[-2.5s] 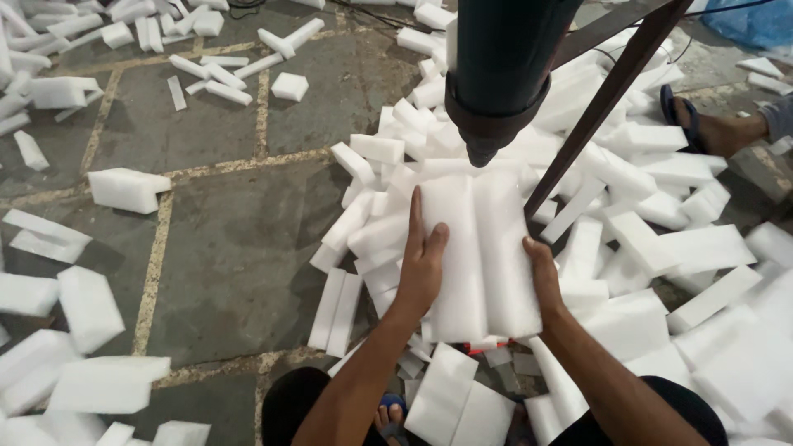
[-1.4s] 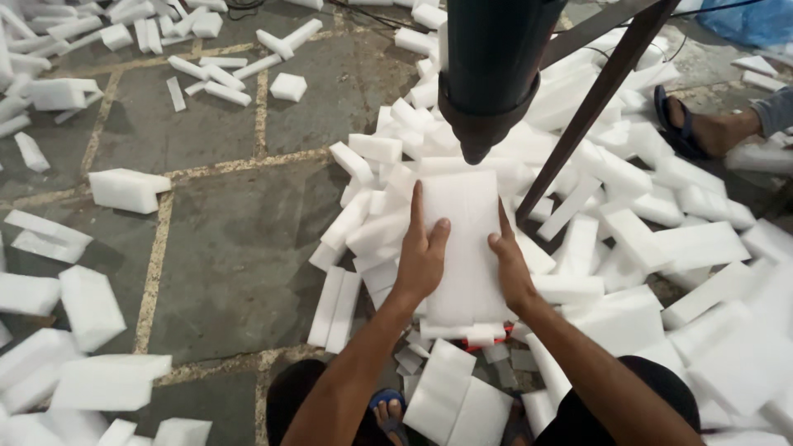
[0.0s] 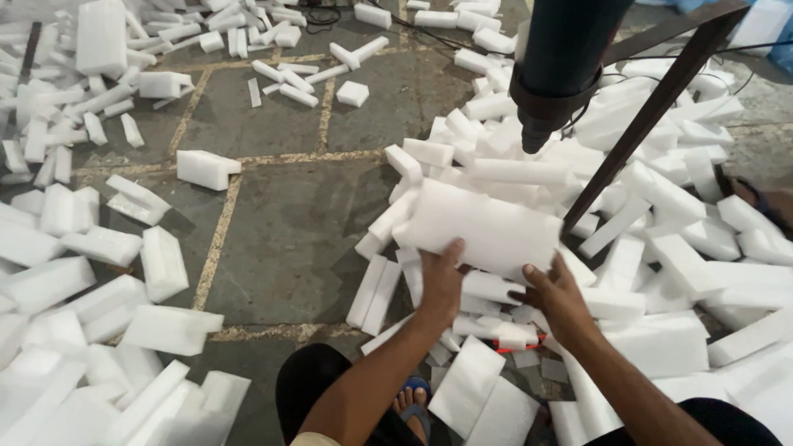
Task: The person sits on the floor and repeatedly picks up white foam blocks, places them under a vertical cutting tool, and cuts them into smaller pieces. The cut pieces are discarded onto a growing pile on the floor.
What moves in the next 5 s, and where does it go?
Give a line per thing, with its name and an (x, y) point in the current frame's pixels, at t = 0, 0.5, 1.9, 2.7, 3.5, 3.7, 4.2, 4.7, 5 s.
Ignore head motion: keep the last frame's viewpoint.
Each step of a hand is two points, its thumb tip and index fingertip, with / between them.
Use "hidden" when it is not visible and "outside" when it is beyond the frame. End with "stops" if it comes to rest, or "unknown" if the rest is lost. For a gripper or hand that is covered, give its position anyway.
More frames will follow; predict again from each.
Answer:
joined pair of white foam blocks: (481, 230) (581, 266) (527, 276) (525, 253) (536, 322) (433, 259) hidden hidden hidden
flat white foam slab: (467, 384) (467, 384) (467, 384) (467, 384) (467, 384) (467, 384) (467, 384) (473, 380) (485, 366)
thick white foam block: (592, 396) (592, 396) (592, 396) (592, 396) (592, 396) (592, 396) (592, 396) (592, 396) (579, 364)
left hand: (460, 244)/(442, 226) (462, 263)/(461, 253) (503, 219)/(498, 203) (527, 231)/(500, 176) (527, 304)/(524, 236) (403, 232)/(368, 191) (323, 212)/(300, 198) (468, 386)/(447, 358) (486, 369)/(470, 352)
right hand: (533, 263)/(543, 242) (638, 234)/(643, 212) (553, 221)/(547, 205) (548, 224)/(547, 202) (545, 274)/(537, 244) (583, 279)/(575, 237) (677, 291)/(688, 252) outside outside/(615, 436)

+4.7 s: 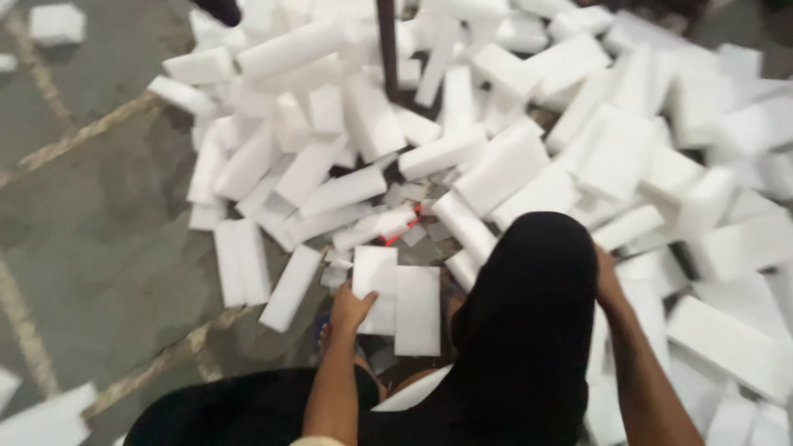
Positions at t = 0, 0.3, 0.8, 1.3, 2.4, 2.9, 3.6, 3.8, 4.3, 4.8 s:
flat white foam slab: (374, 287) (377, 271) (396, 262) (312, 200) (267, 197) (283, 212) (264, 115) (249, 93) (280, 129) (275, 222)
thick white foam block: (465, 223) (454, 218) (489, 192) (389, 122) (347, 211) (346, 196) (338, 104) (325, 85) (344, 118) (335, 209)
left hand: (380, 287)/(352, 273) (387, 265)/(369, 256) (416, 263)/(378, 235) (332, 177)/(285, 130) (329, 241)/(261, 168) (315, 181)/(276, 144) (246, 61)/(280, 51) (223, 29)/(266, 19) (263, 86)/(255, 62) (327, 185)/(251, 120)
right hand: (562, 251)/(567, 234) (501, 266)/(508, 251) (521, 215)/(539, 196) (386, 137)/(403, 65) (387, 222)/(409, 156) (376, 171)/(381, 117) (331, 52)/(337, 26) (309, 17)/outside (331, 87)/(346, 44) (356, 194)/(366, 127)

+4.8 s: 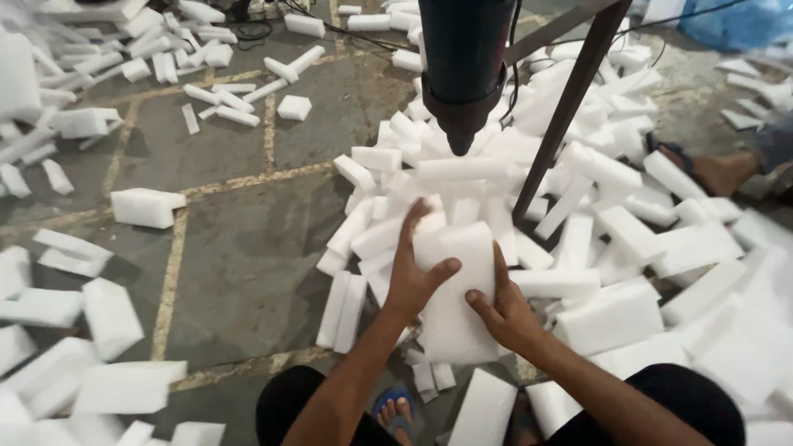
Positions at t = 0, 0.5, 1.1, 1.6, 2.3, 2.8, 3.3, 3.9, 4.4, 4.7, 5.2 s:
flat white foam slab: (434, 285) (437, 297) (464, 301) (511, 300) (500, 310) (489, 236) (489, 248) (492, 263) (474, 329) (402, 255) hidden
thick white foam block: (466, 294) (469, 315) (489, 317) (478, 309) (464, 315) (456, 239) (462, 254) (459, 282) (447, 336) (390, 271) hidden
left hand: (465, 272)/(426, 208) (454, 298)/(448, 274) (469, 327)/(464, 278) (480, 318)/(469, 279) (463, 265)/(454, 244) (445, 180)/(439, 166) (457, 211)/(446, 191) (461, 291)/(444, 238) (445, 282)/(437, 263) (375, 243)/(340, 224) (182, 274)/(166, 265)
right hand: (474, 289)/(500, 239) (474, 326)/(491, 271) (494, 321)/(477, 275) (509, 274)/(526, 224) (495, 248)/(485, 221) (490, 167)/(475, 165) (484, 192)/(486, 166) (465, 309)/(478, 258) (529, 228)/(512, 228) unknown

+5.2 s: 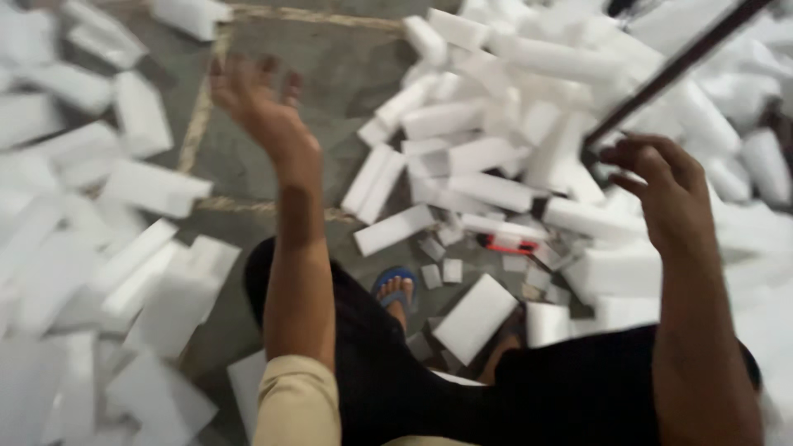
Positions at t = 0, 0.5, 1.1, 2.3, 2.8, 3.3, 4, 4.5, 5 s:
narrow white foam slab: (393, 230) (393, 230) (449, 252) (557, 170) (557, 173) (563, 165) (544, 117) (562, 53) (550, 106)
wide white foam block: (619, 273) (619, 273) (629, 269) (571, 214) (570, 209) (587, 196) (572, 160) (587, 104) (565, 144)
left hand: (240, 74)/(219, 62) (417, 240)/(396, 210) (433, 268)/(436, 245) (524, 178)/(515, 112) (528, 186)/(525, 118) (506, 226)/(501, 166) (525, 116)/(511, 71) (549, 26)/outside (535, 106)/(519, 60)
right hand: (644, 148)/(622, 141) (732, 296)/(732, 287) (613, 278)/(607, 262) (585, 203)/(616, 161) (582, 194)/(612, 154) (562, 237)/(615, 180) (592, 150)/(579, 137) (620, 66)/(583, 74) (571, 140)/(595, 89)

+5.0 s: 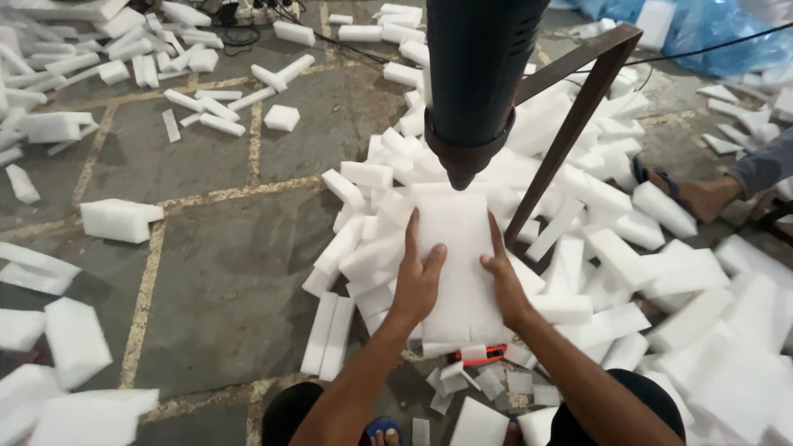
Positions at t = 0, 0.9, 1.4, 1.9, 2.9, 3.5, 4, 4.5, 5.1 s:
narrow white foam slab: (442, 266) (471, 386) (467, 381) (464, 367) (488, 370) (466, 261) (462, 351) (458, 346) (453, 259)
wide white foam block: (481, 266) (517, 395) (509, 401) (502, 368) (515, 353) (487, 287) (501, 355) (496, 346) (491, 259)
left hand: (440, 247)/(415, 211) (476, 343)/(472, 312) (472, 353)/(468, 313) (474, 334)/(452, 284) (451, 317)/(454, 289) (440, 320)/(409, 287) (451, 315)/(426, 268) (455, 298)/(444, 273) (441, 197)/(448, 187)
right hand: (483, 263)/(488, 213) (512, 334)/(498, 313) (488, 346)/(480, 338) (746, 223)/(730, 154) (762, 281)/(739, 169) (527, 283)/(553, 258) (501, 326)/(508, 267) (495, 294)/(495, 266) (499, 204)/(495, 184)

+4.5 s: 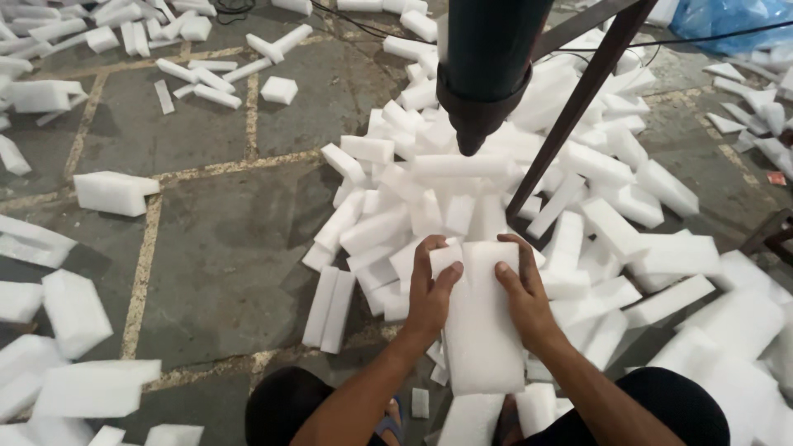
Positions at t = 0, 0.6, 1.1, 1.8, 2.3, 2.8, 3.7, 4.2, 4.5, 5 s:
narrow white foam slab: (460, 316) (456, 231) (462, 264) (474, 324) (426, 318) hidden hidden hidden hidden hidden
wide white foam block: (498, 316) (494, 231) (497, 265) (500, 318) (454, 306) hidden hidden hidden hidden hidden
white foam strip: hidden hidden hidden hidden hidden (452, 286) (452, 286) (492, 296) (565, 320) (560, 336)
long white foam block: (559, 287) (559, 287) (559, 287) (559, 287) (559, 287) (559, 287) (536, 307) (638, 367) (607, 348) (582, 361)
left hand: (458, 269)/(447, 245) (446, 167)/(453, 158) (471, 221)/(456, 189) (478, 324)/(479, 288) (387, 294)/(403, 262) (53, 325)/outside (428, 281)/(402, 248) (470, 306)/(460, 292) (555, 324)/(541, 323) (548, 358)/(545, 327)
right hand: (499, 266)/(499, 239) (505, 175)/(500, 156) (494, 223)/(502, 196) (501, 317)/(505, 276) (496, 292)/(494, 297) (465, 335)/(455, 293) (531, 318)/(527, 291) (644, 360)/(630, 365) (599, 347)/(594, 349) (564, 367)/(581, 362)

